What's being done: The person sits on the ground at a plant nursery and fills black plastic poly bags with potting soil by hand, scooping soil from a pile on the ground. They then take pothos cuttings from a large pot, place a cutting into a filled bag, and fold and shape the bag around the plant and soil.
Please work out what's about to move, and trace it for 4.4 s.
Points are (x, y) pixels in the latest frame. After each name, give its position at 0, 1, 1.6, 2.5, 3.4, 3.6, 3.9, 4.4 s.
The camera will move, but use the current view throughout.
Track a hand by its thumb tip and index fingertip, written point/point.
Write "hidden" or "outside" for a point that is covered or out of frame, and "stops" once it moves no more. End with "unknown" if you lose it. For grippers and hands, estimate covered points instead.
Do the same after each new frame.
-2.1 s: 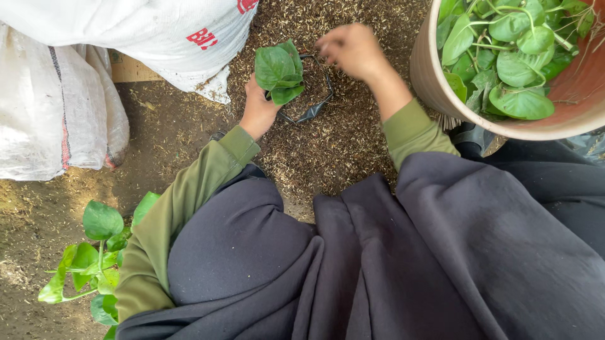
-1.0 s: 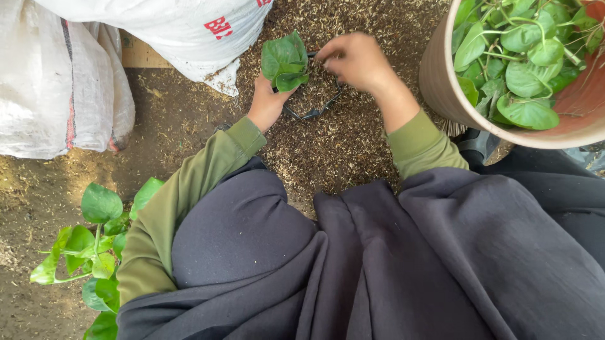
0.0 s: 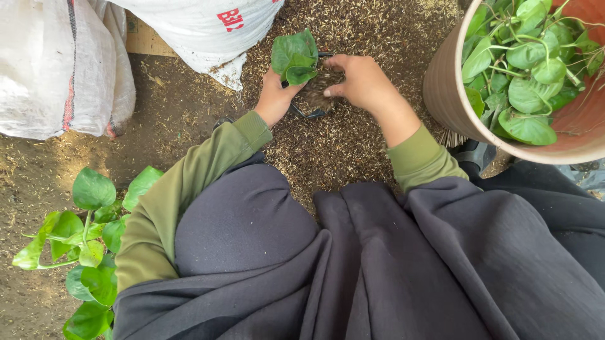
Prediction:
pothos cutting in a black poly bag of soil: (302, 69) (312, 82) (321, 90) (316, 82) (308, 73) (302, 73) (299, 73) (305, 78)
left hand: (305, 81)/(301, 63) (303, 93)/(304, 75) (315, 106)/(319, 74) (309, 111)/(301, 74) (312, 90)/(300, 69) (305, 91)/(295, 68) (305, 85)/(293, 67) (309, 116)/(298, 103)
right hand: (326, 97)/(324, 67) (338, 120)/(343, 86) (338, 31)/(340, 18) (352, 52)/(347, 30) (345, 87)/(347, 71) (331, 93)/(333, 71) (318, 112)/(317, 86) (341, 110)/(338, 101)

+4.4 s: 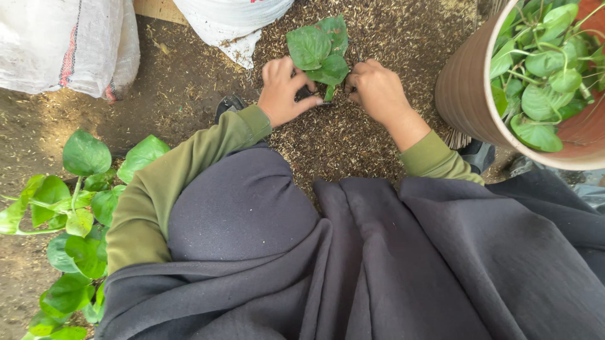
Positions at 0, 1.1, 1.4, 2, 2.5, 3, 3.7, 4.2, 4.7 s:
pothos cutting in a black poly bag of soil: (320, 63) (322, 53) (320, 49) (325, 61) (320, 73) (321, 76) (321, 66) (322, 65) (296, 56)
left hand: (320, 103)/(309, 89) (314, 85)/(335, 65) (313, 81)/(321, 72) (317, 88)/(317, 50) (324, 86)/(315, 37) (321, 89)/(320, 62) (307, 89)/(316, 62) (312, 69)/(300, 41) (283, 58)/(275, 39)
right hand: (352, 101)/(351, 91) (338, 131)/(332, 113) (341, 93)/(339, 75) (370, 104)/(372, 79) (356, 101)/(358, 93) (343, 58)/(327, 41) (337, 66)/(333, 37) (345, 46)/(350, 34) (338, 31)/(327, 38)

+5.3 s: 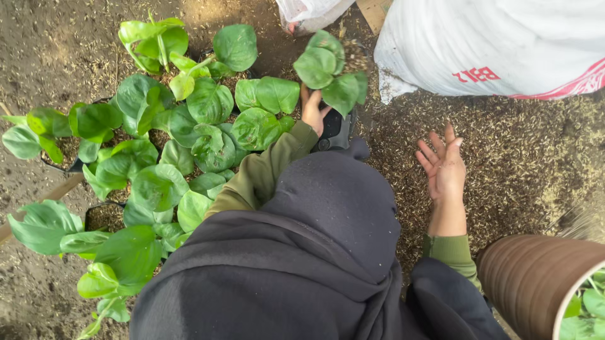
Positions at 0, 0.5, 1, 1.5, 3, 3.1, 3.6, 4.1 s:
pothos cutting in a black poly bag of soil: (333, 76) (302, 65) stops
bunch of loose pothos cuttings: (588, 312) (588, 312) (588, 312) (588, 312) (588, 312) (588, 312) outside (586, 314)
left hand: (323, 80)/(311, 68) (297, 76)/(296, 73) (325, 83)/(331, 81) (217, 58)/(221, 47) (368, 255)/(398, 238) (369, 252)/(399, 235) (393, 288)/(421, 271) (393, 274)/(424, 263)
right hand: (462, 139)/(449, 126) (462, 144)/(443, 135) (429, 165)/(439, 148) (381, 212)/(368, 187) (579, 312)/outside (563, 298)/outside outside outside

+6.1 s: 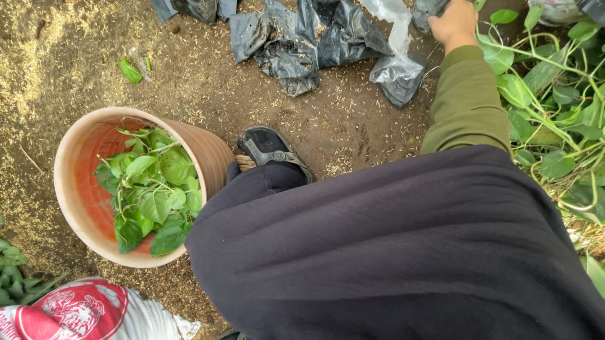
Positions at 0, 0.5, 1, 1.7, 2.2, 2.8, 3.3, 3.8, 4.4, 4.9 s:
empty black poly bag: (227, 8) (227, 8) (227, 8) (227, 8) (227, 8) (234, 2) outside (82, 303) (101, 317) (88, 317)
small crumpled black poly bag: (402, 87) (392, 87) (364, 131) (359, 118) (355, 107) (355, 107) (355, 107) hidden hidden hidden
right hand: (427, 10)/outside (396, 81)/(412, 57) (336, 110)/(330, 107) (248, 60)/(237, 53) outside outside (226, 25)/(237, 8) outside/(47, 334) outside outside

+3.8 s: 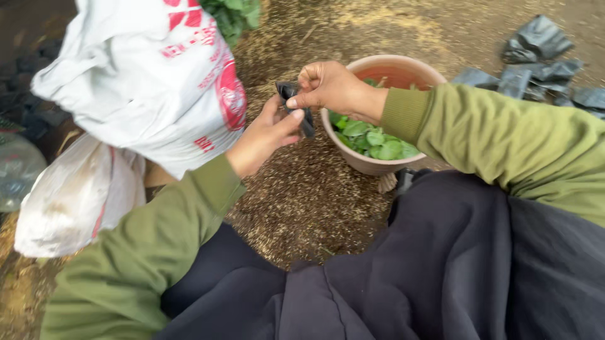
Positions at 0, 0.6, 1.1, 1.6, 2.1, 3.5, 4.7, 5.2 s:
empty black poly bag: (295, 104) (260, 118) (261, 110) (262, 128) (274, 104) (285, 115) (287, 115) (292, 113)
left hand: (296, 114)/(290, 95) (245, 135)/(236, 115) (223, 123)/(213, 106) (256, 118)/(250, 106) (289, 144)/(290, 142) (239, 103)/(240, 92) (234, 101)/(243, 85) (242, 101)/(243, 77)
right hand: (292, 103)/(308, 92) (266, 107)/(268, 96) (276, 84)/(276, 79) (272, 131)/(255, 132) (274, 137)/(266, 133) (265, 123)/(247, 114) (269, 123)/(259, 114) (273, 119)/(264, 112)

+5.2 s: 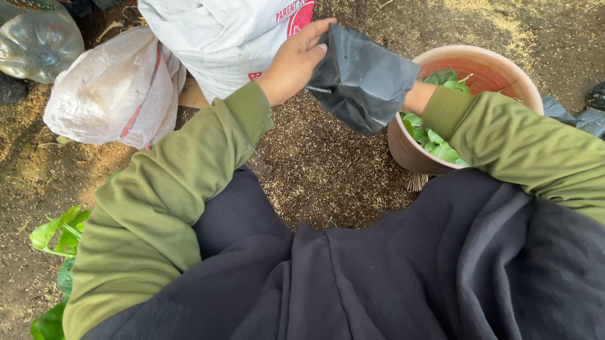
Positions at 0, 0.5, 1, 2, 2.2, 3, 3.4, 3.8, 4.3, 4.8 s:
empty black poly bag: (362, 79) (370, 81) (384, 45) (372, 63) (366, 70) (303, 63) (338, 75) (325, 40) (360, 74) (367, 76)
left hand: (326, 48)/(336, 21) (330, 59)/(345, 30) (324, 61)/(329, 22) (323, 41)/(333, 28) (329, 34)/(334, 8) (285, 15)/(279, 4) (317, 42)/(325, 23) (289, 23)/(284, 8) (318, 34)/(329, 50) (306, 31)/(334, 47)
right hand: (347, 78)/(340, 68) (350, 75)/(342, 66) (360, 50)/(352, 42) (355, 58)/(344, 56) (348, 59)/(337, 57) (342, 80)/(355, 71) (350, 38)/(348, 30) (379, 22)/(375, 39) (357, 90)/(338, 70) (342, 90)/(328, 74)

